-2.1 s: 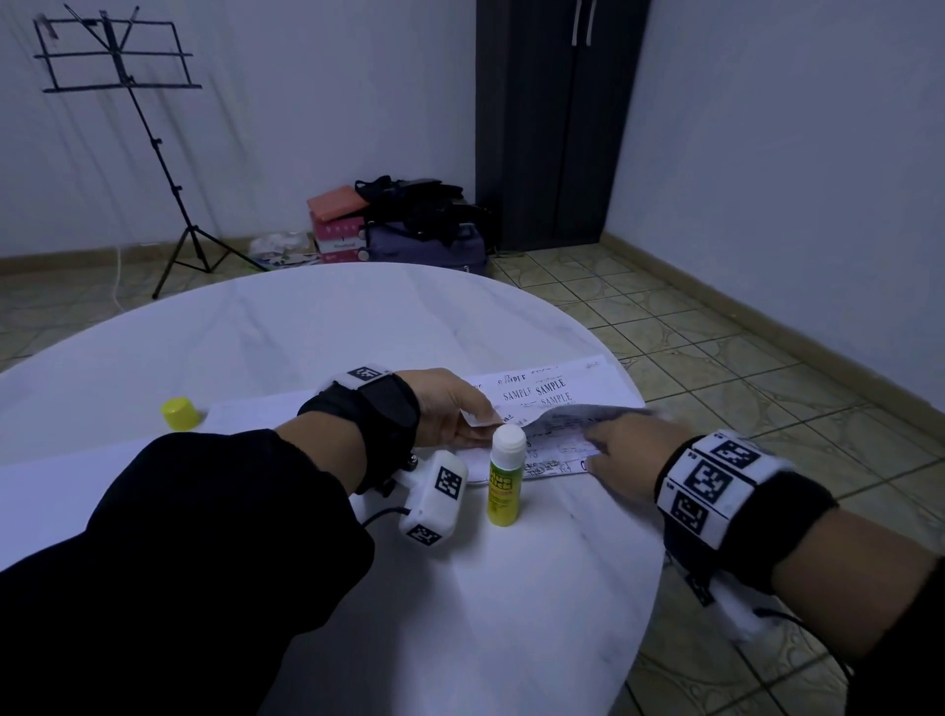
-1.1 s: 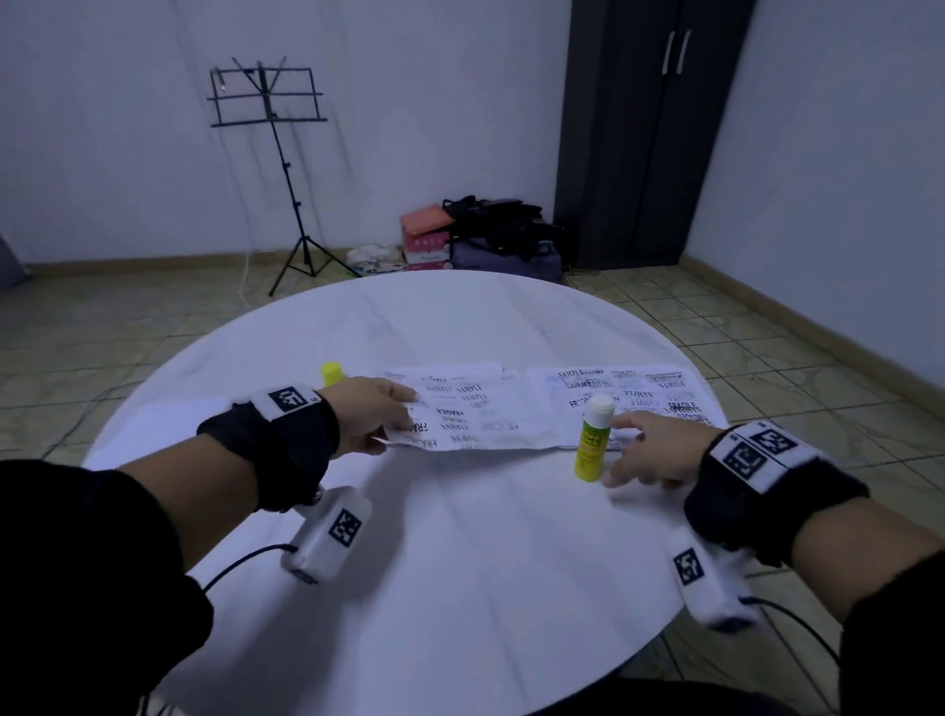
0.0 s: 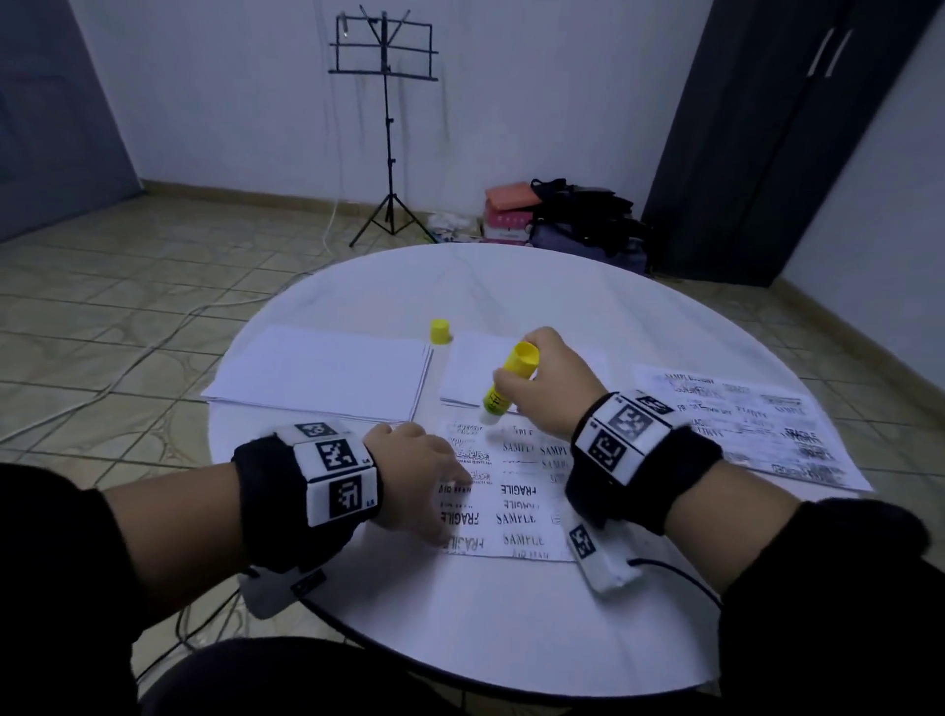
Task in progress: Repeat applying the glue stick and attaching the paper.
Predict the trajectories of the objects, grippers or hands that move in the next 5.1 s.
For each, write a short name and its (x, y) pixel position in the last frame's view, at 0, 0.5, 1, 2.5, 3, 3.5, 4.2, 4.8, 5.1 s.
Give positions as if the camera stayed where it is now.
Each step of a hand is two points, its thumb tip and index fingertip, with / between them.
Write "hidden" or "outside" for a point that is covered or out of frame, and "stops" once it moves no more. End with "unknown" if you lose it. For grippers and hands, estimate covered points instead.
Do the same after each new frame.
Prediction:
yellow glue stick: (509, 381) (491, 396) (629, 410) (646, 428) (683, 517) (690, 442) stops
left hand: (463, 531)/(480, 470) (459, 538)/(480, 472) (453, 540)/(464, 449) (449, 553)/(513, 452) (448, 560)/(512, 452) (433, 553)/(496, 456) (408, 466)/(418, 396) (311, 394)/(300, 385) (314, 385)/(300, 379)
right hand: (495, 369)/(513, 350) (472, 389)/(490, 381) (605, 406)/(624, 402) (618, 411)/(661, 434) (653, 501)/(682, 510) (671, 467)/(680, 433) (505, 488)/(543, 502) (365, 395)/(416, 368) (365, 400)/(406, 375)

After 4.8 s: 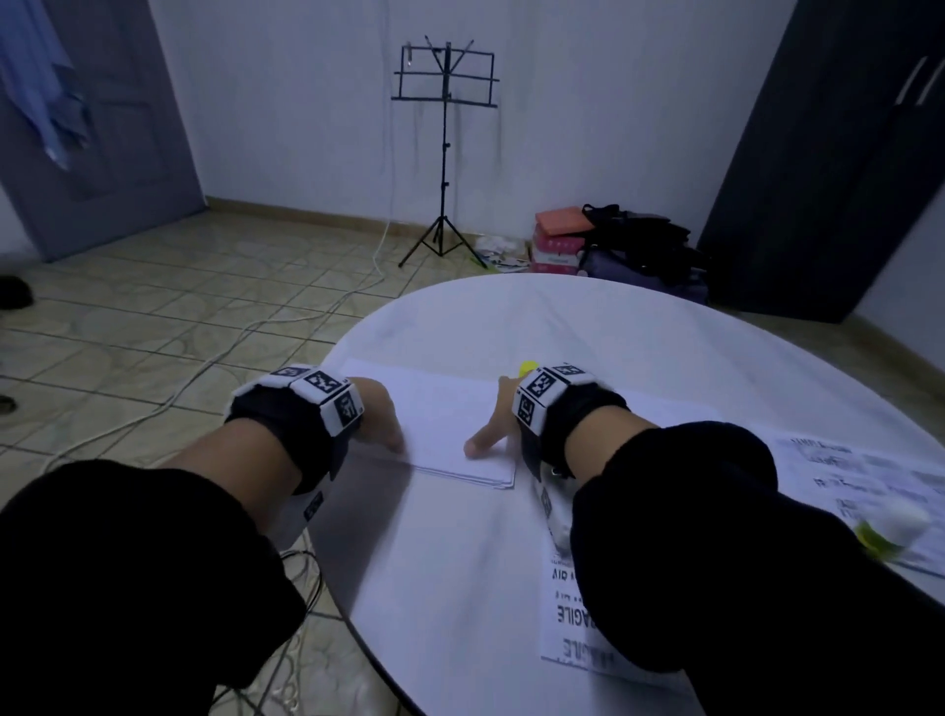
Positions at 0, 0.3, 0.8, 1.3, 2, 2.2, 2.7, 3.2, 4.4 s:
blank white sheet: (436, 422) (427, 419) (419, 398) (512, 389) (769, 609) (760, 623) (715, 623) stops
left hand: (401, 444)/(386, 430) (403, 433)/(385, 423) (395, 431)/(389, 427) (407, 412)/(412, 427) (571, 606)/(597, 586) (572, 622)/(586, 600) (560, 636)/(573, 604) (570, 644)/(581, 606) (565, 643)/(579, 600)
right hand: (463, 450)/(510, 418) (461, 455)/(499, 425) (465, 422)/(481, 418) (558, 400)/(544, 393) (810, 639)/(846, 643) (797, 653)/(835, 650) (775, 664)/(794, 633) (781, 665)/(800, 635) (789, 677)/(831, 661)

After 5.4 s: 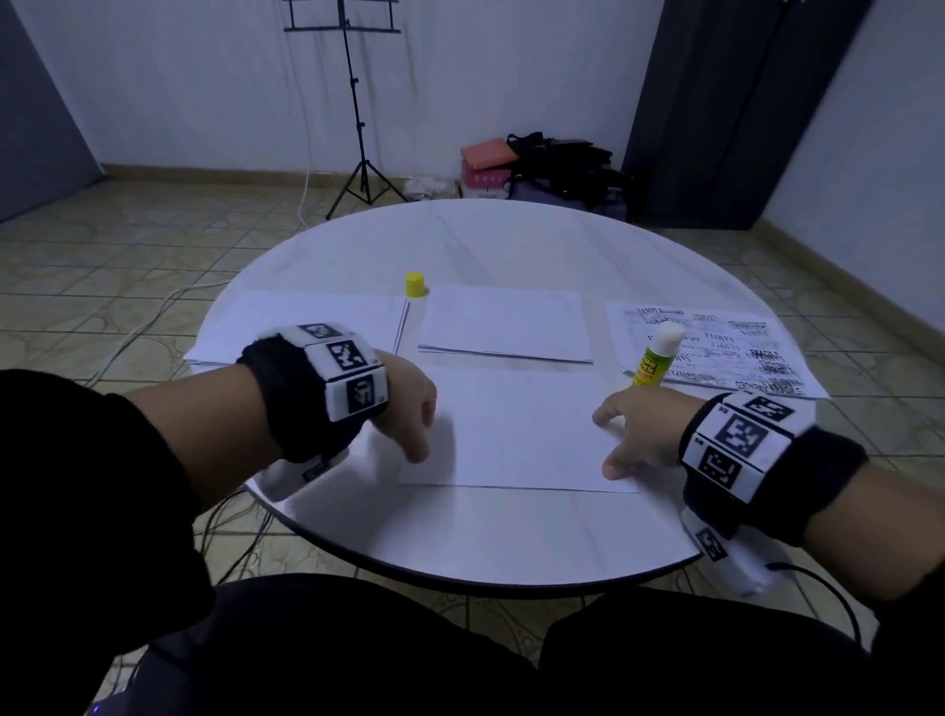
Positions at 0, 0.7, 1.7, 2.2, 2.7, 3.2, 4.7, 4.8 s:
blank white sheet: (517, 428) (515, 431) (515, 431) (505, 434) (486, 349) (506, 316) hidden hidden
left hand: (423, 455)/(421, 419) (416, 483)/(429, 377) (413, 482)/(425, 380) (432, 422)/(432, 342) (396, 324)/(421, 301) (463, 364)/(434, 295) (637, 337)/(630, 280) (636, 344)/(631, 278)
right hand: (605, 466)/(596, 415) (607, 472)/(610, 442) (624, 508)/(582, 411) (622, 511)/(571, 409) (553, 376)/(554, 368) (542, 363)/(560, 340) (707, 371)/(709, 372) (712, 365)/(729, 367)

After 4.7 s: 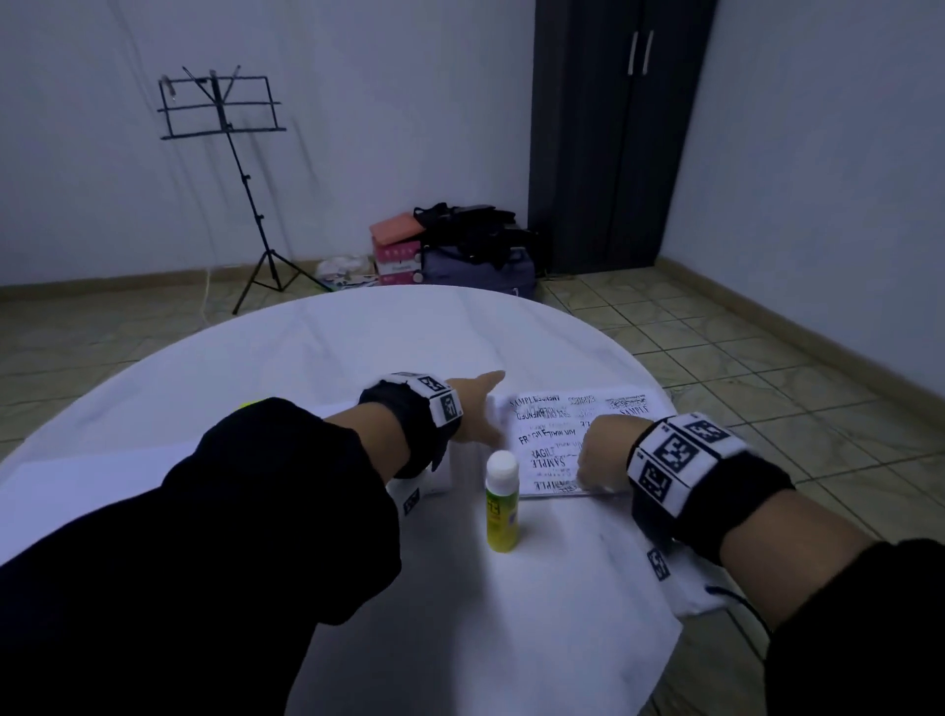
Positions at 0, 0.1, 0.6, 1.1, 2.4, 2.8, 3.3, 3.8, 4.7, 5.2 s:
yellow glue stick: (502, 502) (502, 502) (502, 502) (502, 502) (502, 502) (488, 506) (310, 478) (253, 516) (170, 605) (279, 679)
densely stamped sheet: (579, 435) (579, 435) (579, 435) (584, 439) (386, 439) (352, 558) (356, 608) stops
left hand: (504, 442)/(494, 372) (507, 449)/(496, 369) (515, 448)/(490, 403) (513, 445)/(522, 421) (302, 462)/(317, 424) (214, 603)/(255, 541) (209, 709)/(261, 585) outside/(277, 600) outside/(242, 572) outside/(282, 563)
right hand: (583, 473)/(589, 469) (587, 466)/(601, 469) (578, 463)/(587, 464) (582, 457)/(583, 461) (531, 546)/(539, 478) (471, 525)/(490, 505) (312, 483)/(330, 457) (247, 502)/(284, 489) (160, 581)/(204, 575) (280, 662)/(314, 649)

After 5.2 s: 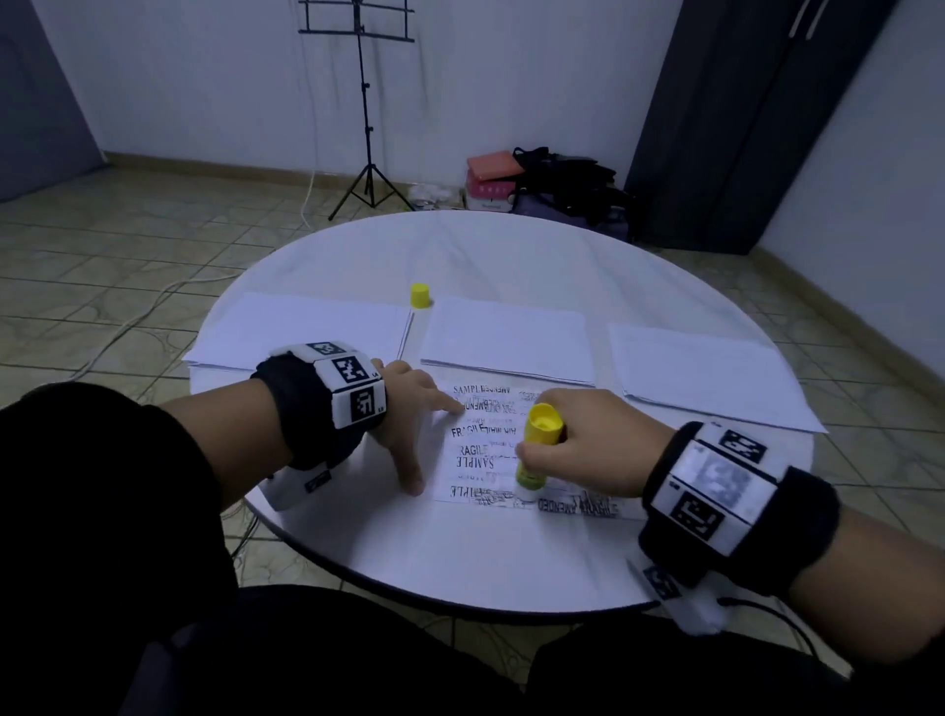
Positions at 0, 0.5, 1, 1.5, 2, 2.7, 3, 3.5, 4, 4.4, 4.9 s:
yellow glue stick: (537, 446) (621, 383) (660, 445) (658, 395) stops
blank white sheet: (303, 328) (303, 328) (303, 328) (303, 328) (303, 328) (303, 328) (303, 328) (307, 329) (293, 307) (283, 296) (287, 288)
left hand: (424, 492)/(465, 404) (418, 494)/(462, 411) (423, 494)/(468, 409) (419, 492)/(471, 406) (406, 460)/(428, 386) (282, 365)/(276, 349) (287, 363)/(280, 337) (285, 364)/(275, 342) (284, 363)/(264, 316) (228, 336)/(218, 312) (194, 302)/(222, 284)
right hand: (517, 446)/(540, 443) (601, 376)/(623, 382) (640, 451)/(660, 443) (648, 422)/(653, 387) (566, 454)/(597, 449) (336, 358)/(384, 342) (340, 359)/(382, 343) (328, 359)/(376, 331) (336, 340)/(356, 329) (338, 325)/(348, 321) (343, 333)/(345, 323)

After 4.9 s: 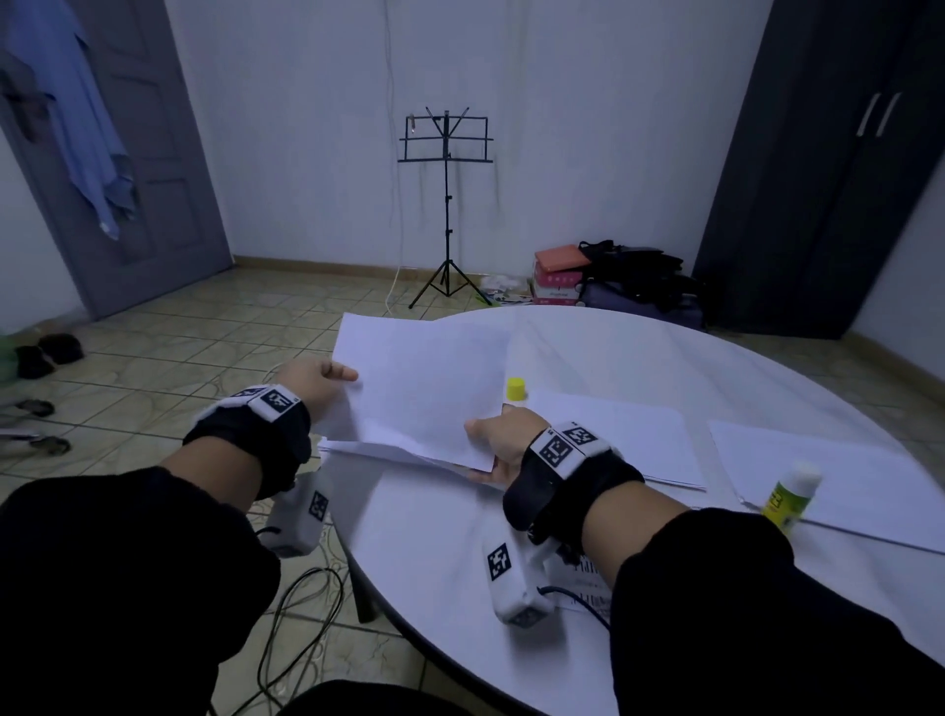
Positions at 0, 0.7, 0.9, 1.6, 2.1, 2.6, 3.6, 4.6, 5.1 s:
blank white sheet: (419, 388) (396, 391) (400, 386) (520, 398) (648, 523) (644, 549) (645, 547) (640, 554) (694, 582)
left hand: (334, 396)/(357, 380) (350, 410)/(335, 419) (347, 397)/(349, 397) (435, 416)/(427, 336) (545, 552)/(561, 536) (559, 576)/(567, 551) (555, 576)/(565, 551) (551, 581)/(555, 534) (749, 648)/(728, 540)
right hand: (458, 427)/(458, 417) (450, 413)/(446, 413) (460, 402)/(463, 409) (582, 458)/(581, 429) (732, 588)/(749, 581) (744, 617)/(766, 592) (743, 617)/(773, 590) (766, 636)/(740, 543) (769, 638)/(740, 567)

